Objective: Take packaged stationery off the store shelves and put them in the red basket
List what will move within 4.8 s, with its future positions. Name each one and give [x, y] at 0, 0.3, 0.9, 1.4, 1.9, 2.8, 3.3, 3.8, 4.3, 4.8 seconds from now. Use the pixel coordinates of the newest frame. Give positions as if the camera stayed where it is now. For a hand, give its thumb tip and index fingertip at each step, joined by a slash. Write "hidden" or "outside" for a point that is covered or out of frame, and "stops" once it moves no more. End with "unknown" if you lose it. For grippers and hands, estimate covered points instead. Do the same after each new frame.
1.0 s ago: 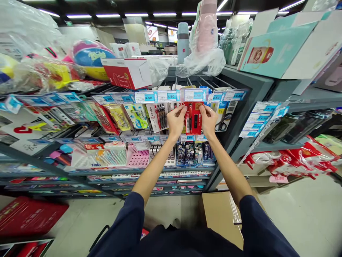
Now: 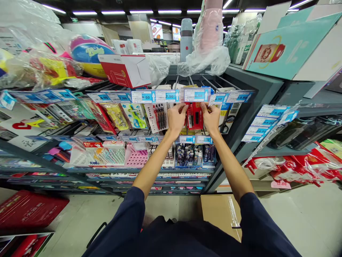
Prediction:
left hand: [188, 105]/[188, 106] [185, 109]/[186, 109] [186, 119]/[188, 116] [172, 114]/[174, 115] [167, 115]/[171, 115] [206, 107]/[201, 104] unknown
right hand: [202, 105]/[199, 106] [201, 112]/[199, 110] [202, 114]/[200, 115] [179, 127]/[176, 120] [210, 122]/[206, 117] [214, 103]/[211, 102] [216, 104]/[209, 103] [216, 118]/[216, 110] [217, 128]/[212, 121] [205, 102]/[198, 107]

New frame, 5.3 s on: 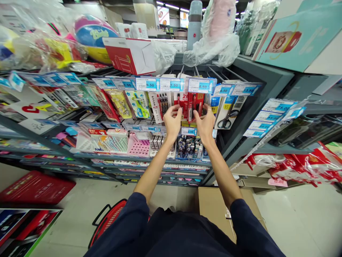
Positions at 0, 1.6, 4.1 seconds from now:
left hand: [182, 108]/[181, 106] [202, 142]/[199, 132] [178, 126]/[176, 124]

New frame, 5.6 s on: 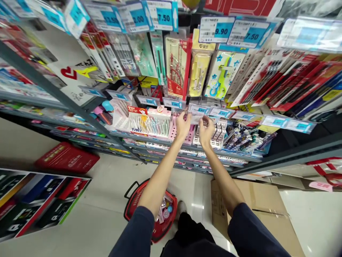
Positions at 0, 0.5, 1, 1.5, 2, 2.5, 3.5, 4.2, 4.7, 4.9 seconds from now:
green compass pack with blue header: hidden hidden hidden hidden hidden hidden hidden outside outside [276, 249]
left hand: [191, 113]/[190, 108] [195, 106]/[191, 98] [197, 105]/[196, 102] [204, 121]/[205, 114] [168, 156]/[171, 151] outside outside outside/[177, 237] outside/[278, 249] [276, 248]/[261, 233]
right hand: [202, 120]/[203, 116] [199, 121]/[198, 115] [193, 117]/[192, 113] [212, 127]/[214, 119] [185, 151]/[181, 144] [152, 229]/[155, 230] unknown

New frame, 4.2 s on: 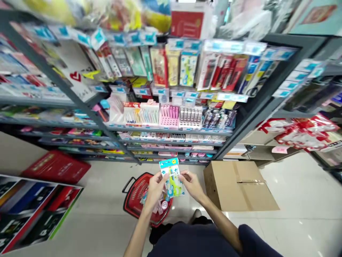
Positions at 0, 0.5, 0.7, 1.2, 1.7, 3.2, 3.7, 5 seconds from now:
green compass pack with blue header: [172, 178] [234, 165] [228, 162] [189, 146] [196, 92] [185, 68] [186, 68] [187, 70]
left hand: [169, 174]/[170, 171] [232, 160]/[228, 159] [225, 156]/[221, 158] [187, 142]/[187, 144] [191, 79]/[189, 81] [182, 49]/[178, 50] [182, 52]/[180, 55] [183, 54]/[182, 56]
right hand: [178, 175]/[178, 176] [241, 165]/[236, 164] [235, 161]/[230, 161] [196, 146]/[194, 145] [201, 75]/[198, 82] [193, 50]/[193, 48] stops

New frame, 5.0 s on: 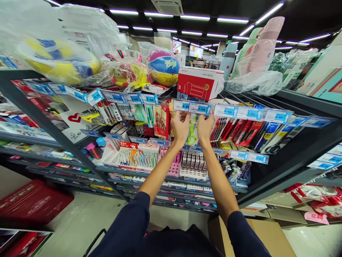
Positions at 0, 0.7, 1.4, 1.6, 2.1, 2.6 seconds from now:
left hand: [190, 112]/[188, 114] [189, 116]/[193, 117] [190, 117]/[196, 113] [191, 117]/[196, 113] [192, 125]/[194, 117] [188, 135]/[192, 122]
right hand: [202, 110]/[201, 107] [202, 110]/[203, 103] [201, 111]/[203, 103] [201, 111]/[206, 102] [197, 128]/[199, 117] [198, 138]/[198, 125]

